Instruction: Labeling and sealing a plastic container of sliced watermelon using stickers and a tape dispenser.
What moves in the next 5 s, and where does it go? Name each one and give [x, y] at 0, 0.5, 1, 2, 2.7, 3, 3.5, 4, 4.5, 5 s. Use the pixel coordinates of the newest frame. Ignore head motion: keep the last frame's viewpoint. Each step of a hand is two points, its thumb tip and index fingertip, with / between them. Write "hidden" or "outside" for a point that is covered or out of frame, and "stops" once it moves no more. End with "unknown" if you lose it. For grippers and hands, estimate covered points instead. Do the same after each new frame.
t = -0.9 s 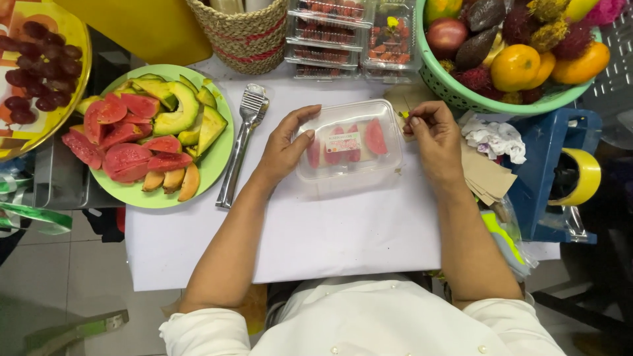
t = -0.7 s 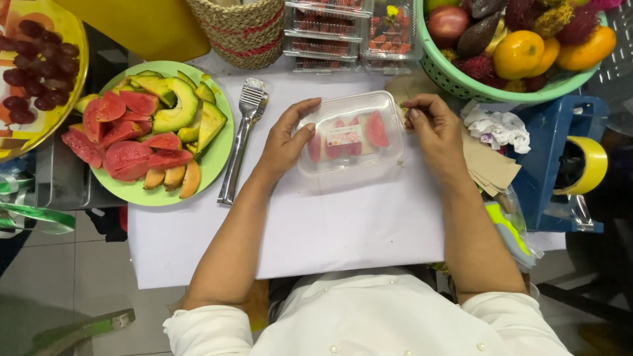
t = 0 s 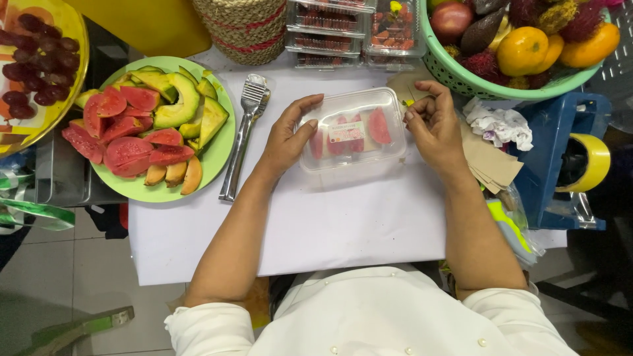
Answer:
right hand: [411, 113]/[420, 86] [411, 111]/[416, 86] [412, 108]/[412, 85] [401, 109]/[413, 83] [409, 106]/[422, 92] [402, 109]/[419, 94] [400, 113]/[410, 99] [401, 111]/[405, 100] [399, 112]/[406, 95] [398, 110]/[404, 92]

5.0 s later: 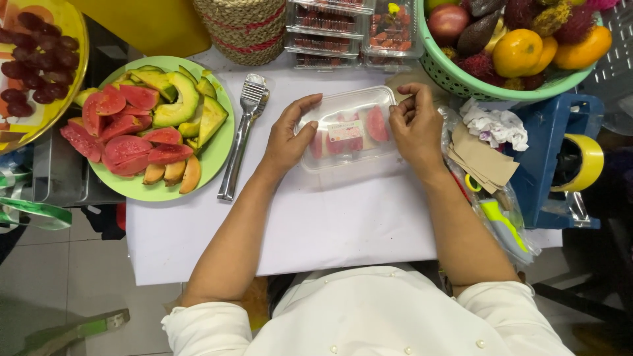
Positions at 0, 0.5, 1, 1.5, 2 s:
left hand: [313, 125]/[319, 98] [311, 125]/[317, 96] [311, 126]/[317, 96] [311, 121]/[298, 81] [327, 154]/[307, 88]
right hand: [396, 110]/[403, 93] [397, 122]/[399, 91] [399, 121]/[407, 85] [387, 126]/[391, 89] [395, 125]/[396, 92]

